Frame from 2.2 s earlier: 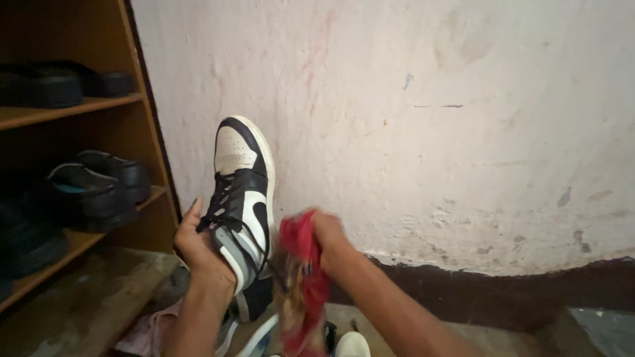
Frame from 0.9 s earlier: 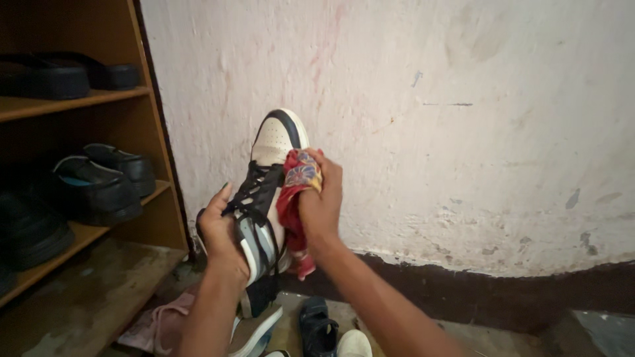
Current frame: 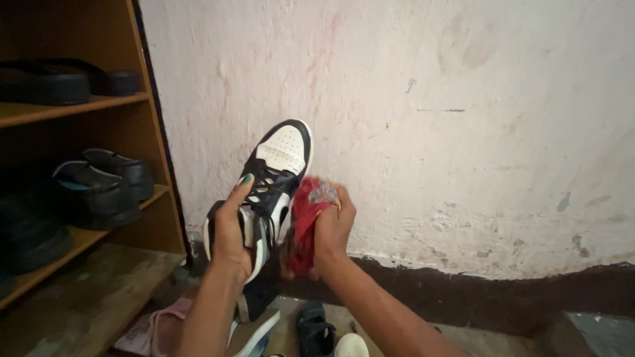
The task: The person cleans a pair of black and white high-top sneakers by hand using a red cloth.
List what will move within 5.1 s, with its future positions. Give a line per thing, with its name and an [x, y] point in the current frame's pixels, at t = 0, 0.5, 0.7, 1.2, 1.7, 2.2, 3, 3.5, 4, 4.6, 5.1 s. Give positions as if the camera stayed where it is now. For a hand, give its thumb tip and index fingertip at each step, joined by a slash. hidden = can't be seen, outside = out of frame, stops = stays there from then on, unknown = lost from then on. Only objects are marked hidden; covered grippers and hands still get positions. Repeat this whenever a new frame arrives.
black and white high-top sneaker: [266, 193] [251, 198] [238, 190] [247, 211] [235, 221] [231, 229] [244, 215] [232, 229] [232, 224] [237, 226] [223, 205]
red patterned cloth: [308, 218] [278, 276] [294, 291] [320, 197] [266, 233] [280, 214] [261, 248] [299, 231] [285, 229] [271, 212] [261, 223]
left hand: [250, 183]/[264, 181] [230, 180]/[254, 181] [241, 189]/[248, 182] [289, 224]/[292, 239] [288, 218]/[289, 228] [281, 240]/[274, 236] [293, 247]/[281, 222] [288, 249]/[285, 217] [293, 243]/[287, 227] [300, 243]/[294, 223] [292, 238]/[287, 219]
right hand: [324, 206]/[313, 196] [287, 235]/[275, 231] [291, 239]/[279, 249] [335, 173]/[323, 163] [256, 242]/[249, 226] [280, 197]/[263, 191] [191, 319]/[179, 296] [238, 230]/[242, 200] [219, 251]/[212, 215] [274, 202]/[267, 184] [203, 292]/[180, 255]

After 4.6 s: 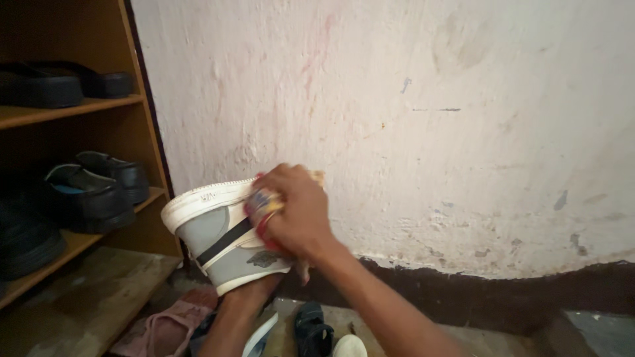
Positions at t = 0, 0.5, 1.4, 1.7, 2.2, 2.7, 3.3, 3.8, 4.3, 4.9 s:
black and white high-top sneaker: [233, 228] [218, 207] [220, 214] [219, 218] [242, 217] [223, 213] [242, 221] [245, 217] [234, 217] [251, 198]
red patterned cloth: [266, 213] [256, 225] [265, 209] [252, 216] [331, 209] [264, 215] [333, 217] [319, 195] [272, 198] [348, 181]
left hand: [297, 244]/[291, 224] [289, 240]/[284, 220] [237, 221]/[257, 205] [280, 248]/[269, 215] [285, 256]/[276, 240] [285, 241]/[270, 211] [247, 228]/[265, 221] [252, 229]/[267, 219] [242, 234]/[260, 220] [262, 216]/[277, 210]
right hand: [268, 204]/[262, 185] [197, 296]/[173, 258] [213, 251]/[212, 215] [233, 217]/[233, 196] [340, 172]/[332, 155] [225, 245]/[220, 217] [345, 177]/[334, 161] [314, 171]/[315, 147] [262, 189]/[259, 169] [366, 157]/[364, 140]

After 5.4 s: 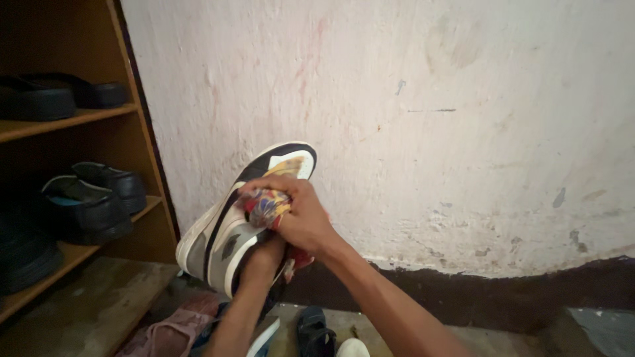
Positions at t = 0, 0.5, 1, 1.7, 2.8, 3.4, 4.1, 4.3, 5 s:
black and white high-top sneaker: [240, 216] [248, 197] [262, 189] [229, 193] [241, 209] [253, 191] [245, 214] [247, 218] [217, 222]
red patterned cloth: [270, 208] [324, 208] [296, 198] [294, 239] [301, 278] [312, 268] [317, 250] [318, 255] [273, 209]
left hand: [285, 212]/[293, 228] [238, 191]/[249, 189] [217, 181]/[258, 178] [170, 190]/[209, 175] [203, 182]/[231, 179] [277, 184]/[279, 184] [257, 176]/[264, 182] [262, 186]/[264, 187] [236, 177]/[260, 181]
right hand: [260, 206]/[252, 186] [337, 152]/[320, 149] [299, 178]/[301, 156] [287, 209]/[277, 216] [309, 226]/[298, 235] [319, 214]/[305, 224] [326, 202]/[310, 210] [326, 199]/[310, 208] [266, 207]/[264, 184]

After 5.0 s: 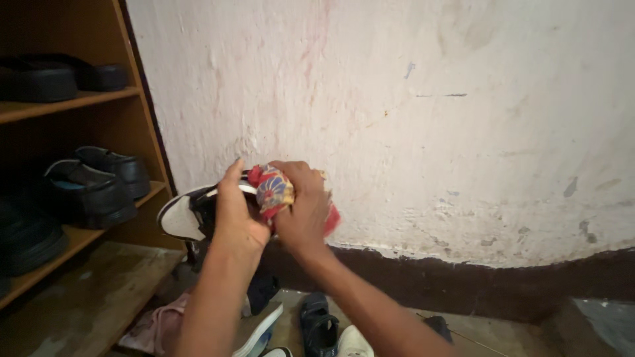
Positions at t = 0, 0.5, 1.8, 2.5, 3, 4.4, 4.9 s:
black and white high-top sneaker: [220, 206] [258, 181] [216, 173] [209, 172] [221, 165] [270, 168] [257, 174]
red patterned cloth: [278, 193] [291, 230] [328, 174] [262, 195] [315, 188] [278, 200] [319, 191]
left hand: [239, 160]/[265, 165] [215, 163]/[237, 154] [289, 189]/[283, 180] [288, 203]/[290, 185] [314, 225]/[310, 218] [240, 166]/[256, 164] [215, 153]/[237, 148]
right hand: [271, 191]/[269, 167] [294, 220]/[301, 189] [328, 161]/[340, 143] [238, 196]/[235, 175] [319, 154]/[325, 138] [274, 187]/[274, 171] [346, 139]/[335, 133]

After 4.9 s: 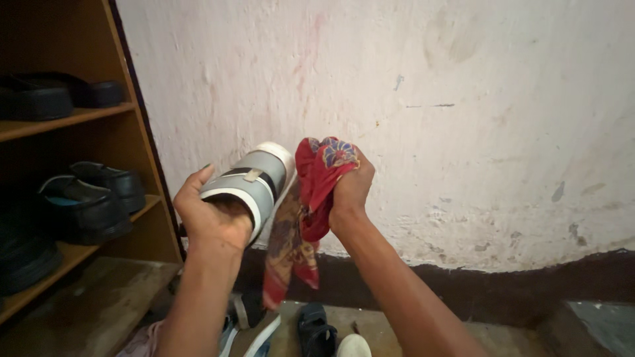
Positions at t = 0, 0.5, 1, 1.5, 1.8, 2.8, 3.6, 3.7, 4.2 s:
black and white high-top sneaker: [250, 188] [253, 185] [244, 189] [219, 199] [210, 185] [223, 149] [254, 147] [257, 149] [272, 178]
red patterned cloth: [311, 203] [287, 224] [301, 216] [285, 236] [299, 206] [271, 225] [283, 236] [287, 241] [305, 244]
left hand: [208, 169]/[230, 164] [216, 183]/[229, 171] [205, 179]/[222, 168] [243, 194]/[242, 182] [271, 216]/[276, 212] [255, 207]/[245, 200] [278, 222]/[270, 208] [281, 223]/[274, 210] [303, 247]/[302, 233]
right hand: [335, 152]/[325, 148] [300, 188]/[284, 185] [330, 177]/[315, 173] [290, 194]/[281, 194] [308, 172]/[297, 160] [266, 191]/[260, 174] [280, 194]/[282, 178] [283, 194]/[283, 179] [291, 193]/[298, 193]

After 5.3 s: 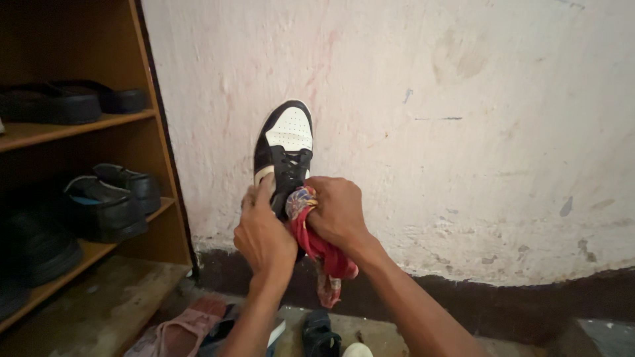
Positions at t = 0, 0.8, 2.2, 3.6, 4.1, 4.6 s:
black and white high-top sneaker: [283, 169] [248, 190] [239, 190] [257, 256] [233, 250] [205, 238]
red patterned cloth: [316, 238] [307, 243] [279, 294] [317, 312] [292, 267] [261, 294]
left hand: [282, 212]/[266, 175] [221, 210]/[217, 184] [219, 214]/[211, 195] [257, 234]/[264, 222] [240, 236]/[249, 232] [240, 239]/[244, 233]
right hand: [306, 203]/[304, 191] [324, 186]/[320, 186] [252, 226]/[265, 222] [281, 228]/[276, 220] [289, 214]/[284, 208] [281, 275]/[240, 254]

